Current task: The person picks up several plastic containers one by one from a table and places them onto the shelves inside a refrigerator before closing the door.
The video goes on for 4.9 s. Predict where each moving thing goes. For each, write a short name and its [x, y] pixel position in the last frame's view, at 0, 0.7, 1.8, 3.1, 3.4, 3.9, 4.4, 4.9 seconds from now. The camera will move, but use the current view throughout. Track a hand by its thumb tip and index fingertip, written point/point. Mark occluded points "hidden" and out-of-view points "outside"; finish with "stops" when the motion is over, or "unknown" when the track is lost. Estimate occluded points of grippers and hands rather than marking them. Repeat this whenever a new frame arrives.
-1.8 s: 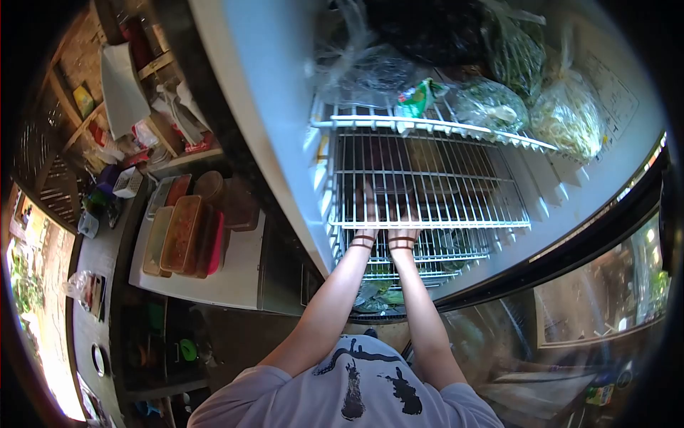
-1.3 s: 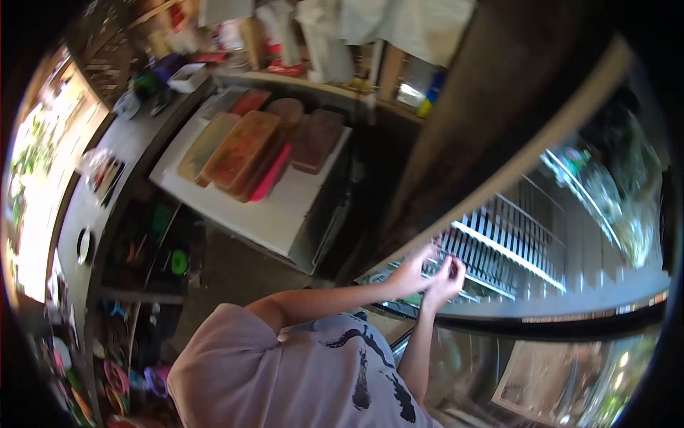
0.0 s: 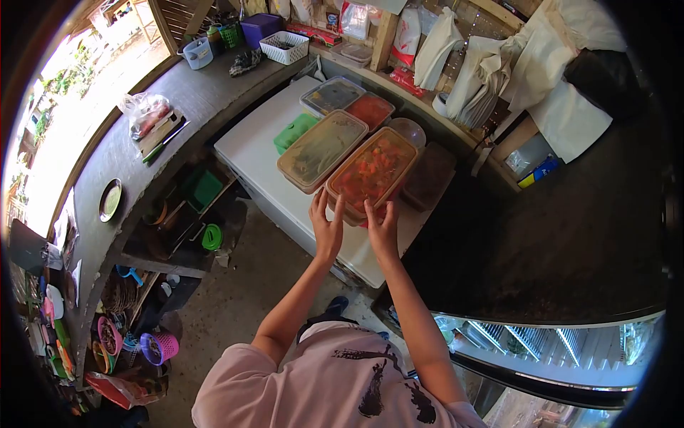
clear container of red-orange food: [372, 173] [386, 172] [446, 288] [580, 366] [590, 348] [590, 327] [598, 327] [597, 314]
left hand: [342, 200]/[327, 189] [349, 192]/[343, 181] [424, 238]/[432, 240] [545, 404]/[576, 372] [572, 375]/[591, 352] [578, 348]/[588, 323] [587, 341]/[595, 322] [589, 314]/[595, 305]
right hand: [367, 202]/[374, 202] [389, 203]/[388, 205] [477, 332]/[483, 317] [574, 390]/[573, 382] [591, 370]/[586, 364] [599, 345]/[592, 346] [591, 349]/[597, 346] [596, 328]/[603, 323]

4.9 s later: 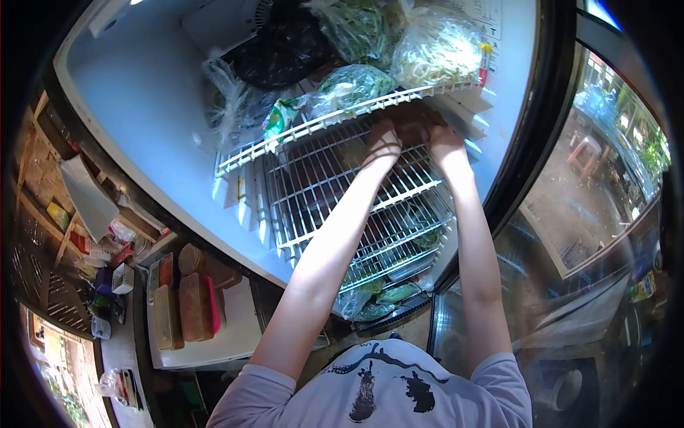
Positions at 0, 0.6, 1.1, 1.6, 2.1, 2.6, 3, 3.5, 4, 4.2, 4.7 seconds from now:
clear container of red-orange food: [411, 122] [391, 125] stops
clear container of yellow balls: [196, 307] [196, 307] [196, 307] [195, 308] [195, 310] [198, 308] [226, 320] [303, 355] [368, 349] [393, 330] [415, 226]
left hand: [399, 138]/[392, 126] [371, 261]/[361, 244] [208, 341]/[213, 338] [188, 336]/[199, 336] [196, 338]/[202, 336] [208, 342]/[214, 337] [197, 319]/[212, 315] [251, 333]/[274, 327] [319, 325]/[335, 323] [339, 314]/[354, 308] [427, 315]/[379, 246]
right hand: [421, 129]/[423, 113] [430, 178]/[432, 168] [249, 321]/[244, 313] [213, 338]/[215, 332] [203, 331]/[215, 328] [211, 326]/[215, 325] [244, 338]/[250, 331] [342, 372]/[346, 358] [415, 366]/[412, 355] [446, 350]/[438, 343] [492, 260]/[474, 246]

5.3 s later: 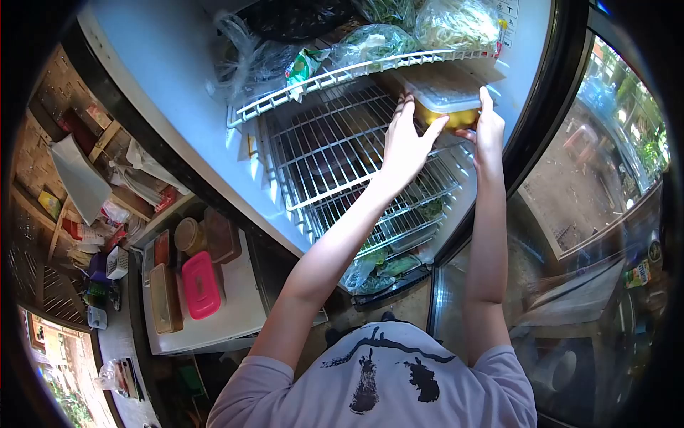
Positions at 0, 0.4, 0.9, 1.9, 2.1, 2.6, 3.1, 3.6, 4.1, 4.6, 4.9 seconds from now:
clear container of yellow balls: [441, 96] [443, 78] [424, 81] stops
clear container of green vegetables: [165, 300] [165, 300] [165, 300] [165, 300] [165, 300] [165, 300] [167, 300] [185, 286] [206, 271] [213, 241] [215, 246]
left hand: [443, 122]/[409, 91] [438, 100]/[407, 80] [412, 85]/[404, 77] [325, 283]/[313, 274] [257, 293]/[267, 292] [176, 341]/[188, 336] [170, 328]/[180, 326] [191, 317]/[198, 317] [194, 307]/[209, 304] [202, 311]/[213, 315] [202, 311]/[215, 313]
right hand: [484, 90]/[464, 102] [448, 91]/[475, 84] [427, 90]/[448, 72] [436, 286]/[418, 257] [287, 296]/[279, 292] [208, 324]/[213, 325] [175, 319]/[182, 315] [192, 311]/[200, 294] [210, 294]/[218, 281] [218, 256]/[225, 255] [226, 263]/[230, 260]

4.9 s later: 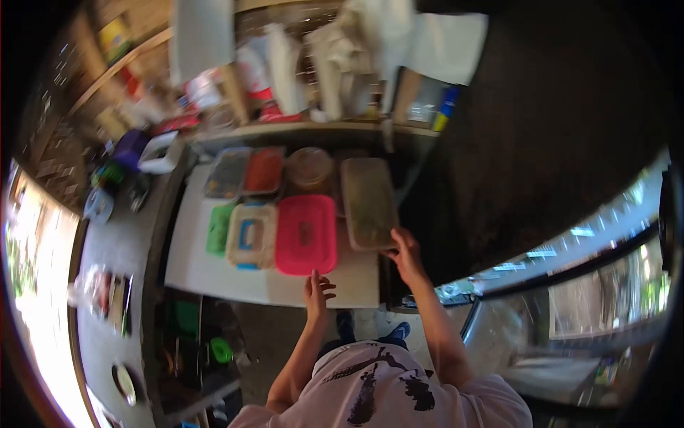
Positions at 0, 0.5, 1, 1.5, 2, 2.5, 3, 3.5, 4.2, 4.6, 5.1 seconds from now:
clear container of green vegetables: [369, 203] [470, 316] [562, 292] [604, 230] [610, 227] [585, 202] [569, 182] [562, 169] stops
left hand: [315, 271]/[320, 277] [431, 314]/[425, 273] [538, 306]/[548, 281] [597, 271]/[604, 219] [606, 262]/[606, 205] [589, 236]/[585, 193] [571, 204]/[566, 183] [560, 187]/[563, 158] [573, 190]/[568, 157] [575, 299]/[581, 294] [394, 255]/[383, 251]
right hand: [395, 232]/[391, 229] [514, 327]/[503, 323] [578, 323]/[569, 319] [616, 258]/[606, 249] [626, 249]/[616, 240] [601, 220]/[591, 221] [588, 193]/[580, 196] [575, 189]/[579, 182] [576, 190]/[578, 187] [607, 255]/[608, 251] [465, 254]/[455, 251]

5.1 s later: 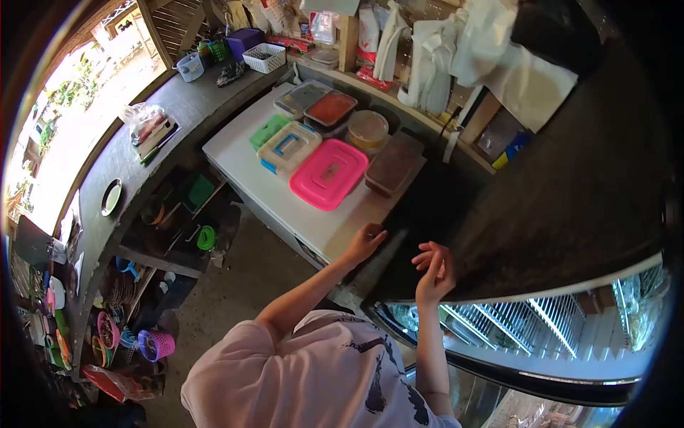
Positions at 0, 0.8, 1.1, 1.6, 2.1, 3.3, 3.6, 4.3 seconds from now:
pink-lidded container: [329, 174] [329, 174] [329, 174] [330, 175] [327, 192] [396, 347] [427, 355] [458, 316]
left hand: [385, 233]/[380, 226] [367, 167]/[364, 157] [351, 162]/[348, 156] [294, 188]/[290, 193] [291, 196]/[297, 199] [363, 349]/[369, 339] [400, 355]/[403, 352] [444, 323]/[442, 325]
right hand: [436, 252]/[429, 244] [395, 185]/[402, 194] [394, 180]/[407, 187] [337, 194]/[348, 201] [338, 210]/[345, 214] [396, 379]/[404, 374] [427, 387]/[432, 379] [477, 323]/[491, 322]

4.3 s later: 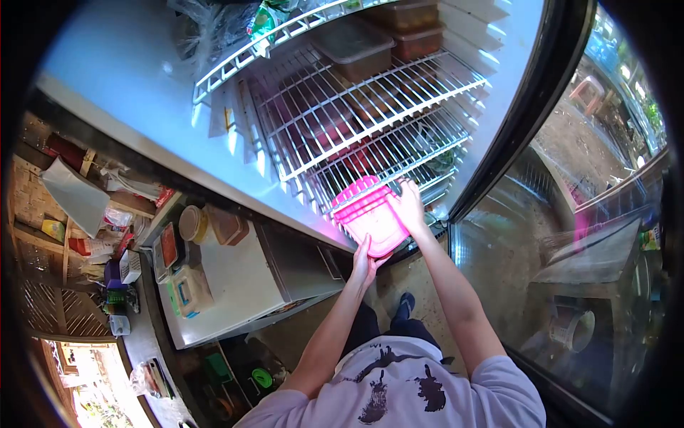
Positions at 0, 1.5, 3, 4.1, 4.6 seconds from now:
pink-lidded container: [370, 216] [356, 191] [341, 173] hidden hidden
left hand: [367, 236]/[378, 233] [360, 214]/[357, 214] [336, 278]/[339, 275] [196, 262]/[204, 260] [185, 259]/[192, 255]
right hand: [389, 196]/[398, 178] [384, 165]/[383, 157] [394, 180]/[398, 173] [196, 248]/[200, 238] [176, 226]/[177, 211]

